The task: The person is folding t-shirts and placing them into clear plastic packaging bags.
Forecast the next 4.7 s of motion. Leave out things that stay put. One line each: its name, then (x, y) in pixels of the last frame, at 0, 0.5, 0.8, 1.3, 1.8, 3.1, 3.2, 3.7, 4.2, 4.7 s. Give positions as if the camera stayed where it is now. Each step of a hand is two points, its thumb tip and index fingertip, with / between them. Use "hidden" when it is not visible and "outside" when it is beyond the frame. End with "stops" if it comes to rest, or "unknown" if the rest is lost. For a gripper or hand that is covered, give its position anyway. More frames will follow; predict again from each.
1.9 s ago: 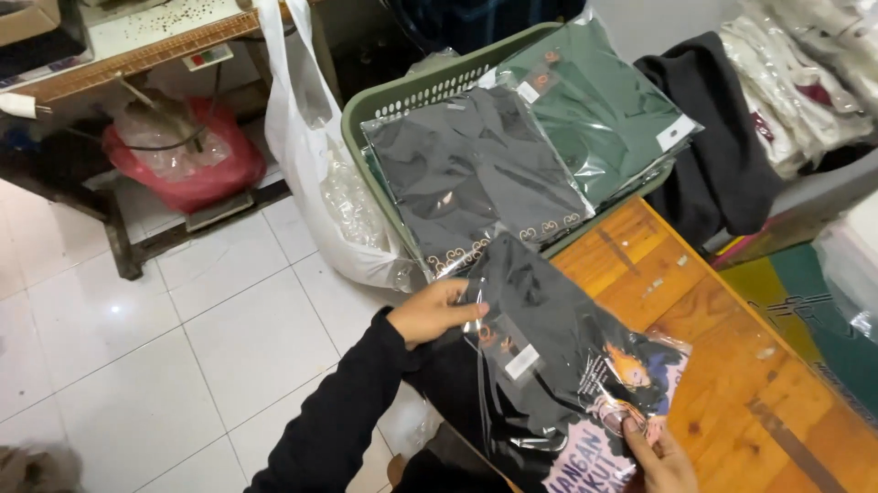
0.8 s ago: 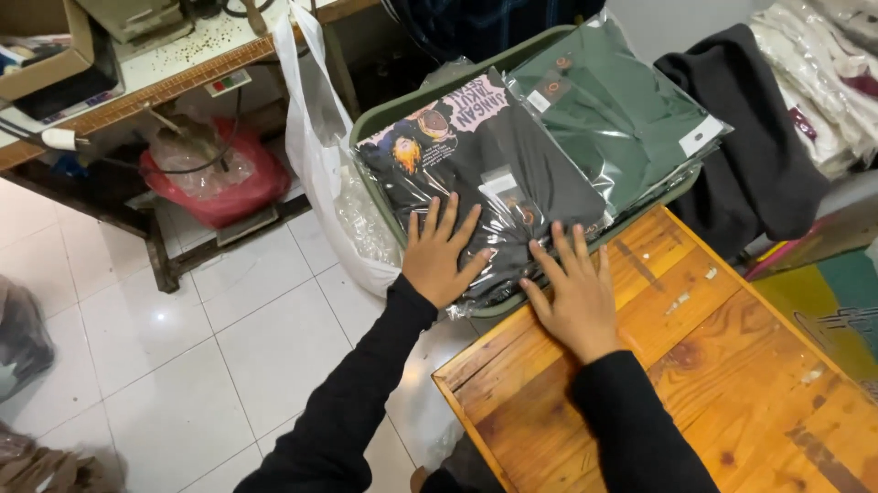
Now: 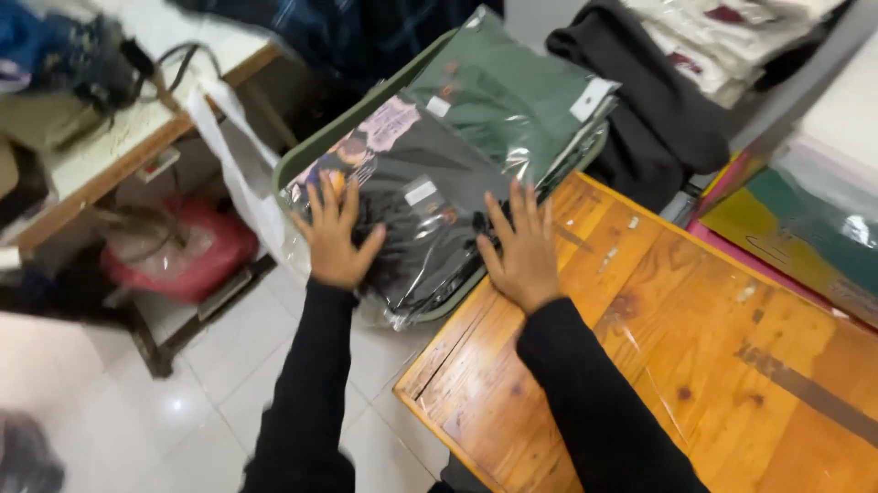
left hand: (389, 232)/(361, 182) (562, 302)/(566, 254) (760, 280)/(754, 265) (838, 200)/(870, 185) (845, 210)/(877, 207) outside outside outside (876, 237)/outside (851, 278)/(858, 260)
right hand: (482, 241)/(488, 197) (778, 356)/(779, 337) (840, 337)/(843, 320) (864, 262)/(867, 258) outside outside outside outside outside outside

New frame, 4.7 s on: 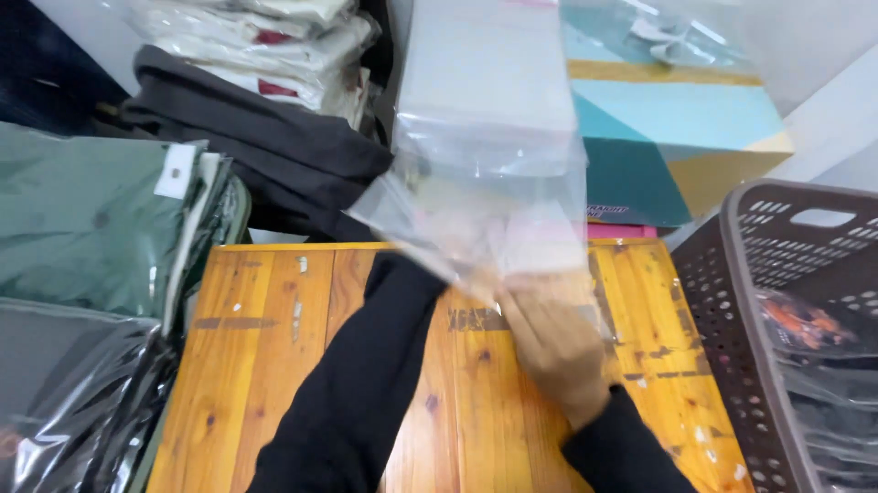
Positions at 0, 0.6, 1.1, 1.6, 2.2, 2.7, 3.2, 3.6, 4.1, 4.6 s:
folded black t-shirt with cartoon ghost print: hidden hidden hidden hidden hidden hidden outside (845, 345) outside outside
clear plastic t-shirt wrapper: hidden hidden hidden hidden hidden hidden outside (868, 352) outside outside
clear plastic packaging bag: (473, 205) (496, 381) (454, 401) (430, 446) (276, 490) outside (303, 380) (292, 423) stops
clear plastic packaging bag: (501, 226) (485, 388) (463, 387) (438, 428) (321, 473) (325, 482) (325, 386) (415, 314) stops
left hand: (477, 228)/(474, 209) (283, 358)/(279, 329) outside/(371, 430) outside/(316, 491) outside outside outside outside/(762, 454) (805, 371)/(825, 304) (770, 341)/(760, 333)
right hand: (523, 318)/(500, 291) outside outside/(494, 469) outside/(514, 475) outside outside outside (805, 371)/(812, 348) outside (850, 369)/(842, 343)

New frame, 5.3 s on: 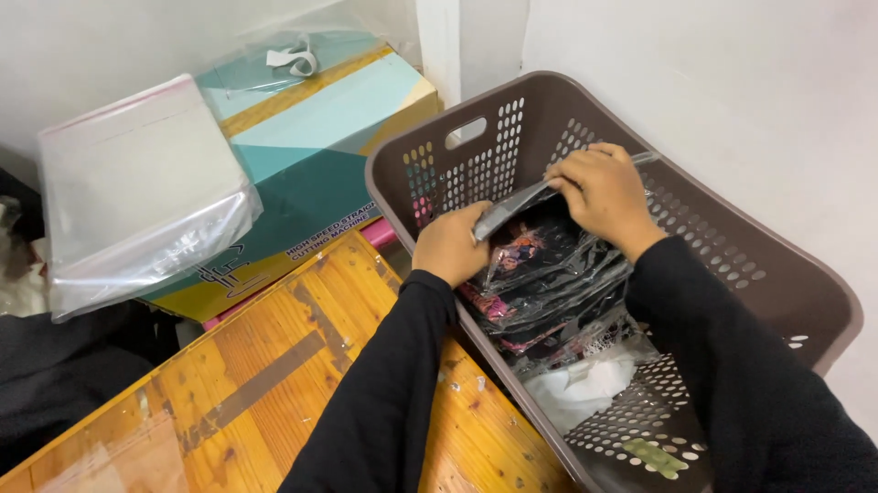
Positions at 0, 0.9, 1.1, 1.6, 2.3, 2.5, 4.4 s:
folded black t-shirt with cartoon ghost print: (542, 192) outside outside outside outside outside outside
clear plastic t-shirt wrapper: (549, 189) outside outside outside outside outside outside
left hand: (491, 243)/(484, 206) outside outside outside outside outside outside

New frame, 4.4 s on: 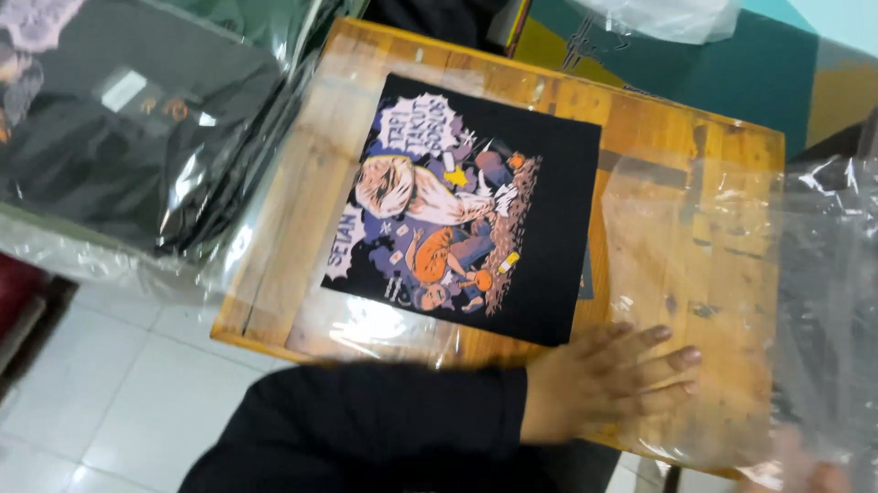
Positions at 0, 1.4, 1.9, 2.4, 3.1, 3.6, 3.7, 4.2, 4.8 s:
clear plastic t-shirt wrapper: (727, 315) (538, 356) (554, 369) (199, 405) outside hidden hidden hidden (101, 246)
left hand: (635, 397)/(680, 369) (464, 328)/(484, 295) (516, 406)/(499, 365) (339, 447)/(334, 336) (10, 296)/outside (114, 194)/(80, 194) (146, 189)/(117, 185) (244, 185)/(229, 174) (194, 255)/(188, 245)

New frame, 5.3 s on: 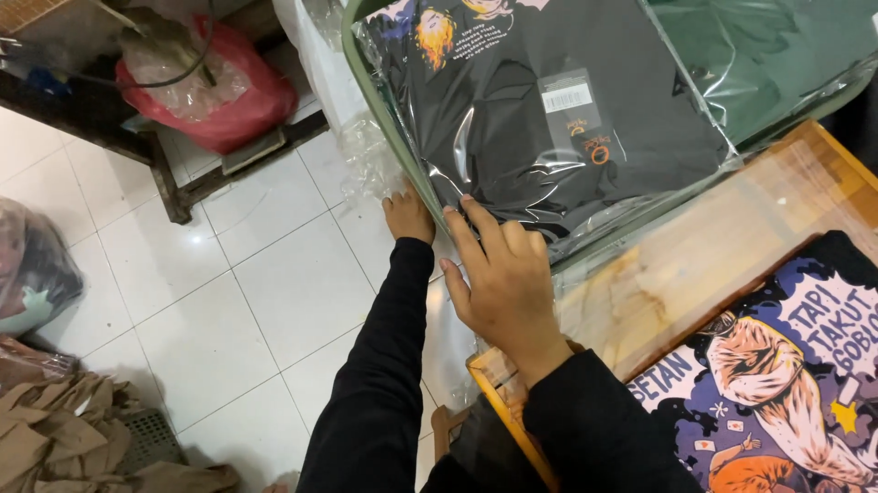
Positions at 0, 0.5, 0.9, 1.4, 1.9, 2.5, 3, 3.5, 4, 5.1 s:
folded black t-shirt with cartoon ghost print: (782, 390) (782, 390) (782, 390) (782, 390) (782, 390) (782, 390) (782, 390) (795, 432) outside outside
clear plastic t-shirt wrapper: (368, 157) (373, 163) (385, 184) (320, 126) (327, 129) (333, 154) stops
left hand: (417, 208)/(411, 188) (420, 206)/(409, 195) (442, 217)/(431, 222) (385, 192)/(382, 189) (402, 204)/(396, 201) (582, 433)/(585, 404) outside/(767, 455) (827, 473)/(791, 422) outside outside
right hand: (443, 256)/(446, 210) (446, 258)/(449, 213) (446, 256)/(448, 213) (446, 252)/(448, 210) (450, 255)/(451, 212) outside outside outside outside outside

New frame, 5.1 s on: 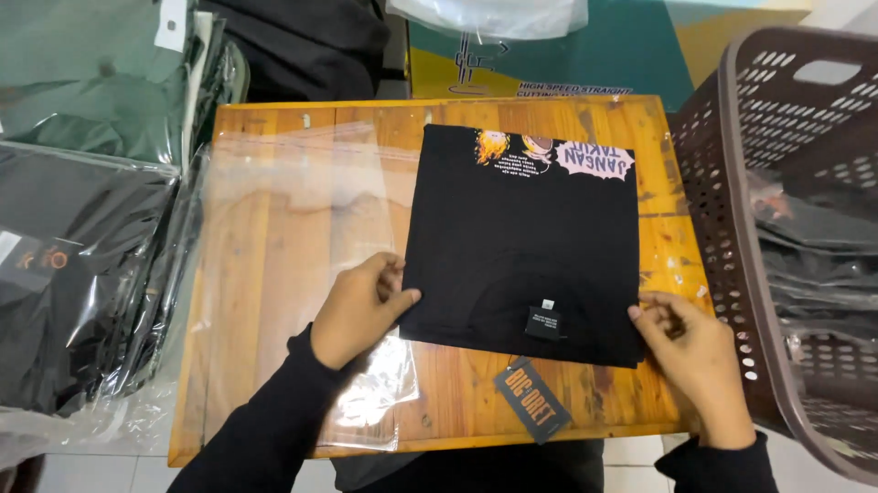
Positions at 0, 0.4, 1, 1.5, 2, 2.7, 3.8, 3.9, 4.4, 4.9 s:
folded black t-shirt with cartoon ghost print: (524, 244) (529, 239) (525, 237) (582, 310) (565, 321) (565, 321) (565, 321) (565, 321) (565, 321) (591, 336)
clear plastic packaging bag: (295, 274) (295, 274) (295, 274) (343, 282) (346, 273) (345, 225) (389, 238) (371, 239) (346, 254) (331, 221)
left hand: (416, 288)/(408, 271) (419, 299)/(409, 261) (447, 346)/(454, 292) (390, 326)/(350, 267) (325, 278)/(305, 235) (263, 209)/(249, 198) (363, 354)/(352, 332) (343, 360)/(350, 326) (341, 300)/(324, 284) (416, 276)/(405, 229)
right hand: (638, 306)/(642, 291) (647, 323)/(657, 294) (560, 359)/(558, 303) (564, 422)/(570, 375) (464, 219)/(461, 190) (422, 194)/(426, 166) (460, 165)/(464, 135) (465, 168)/(463, 141) (472, 178)/(491, 166) (537, 254)/(557, 241)

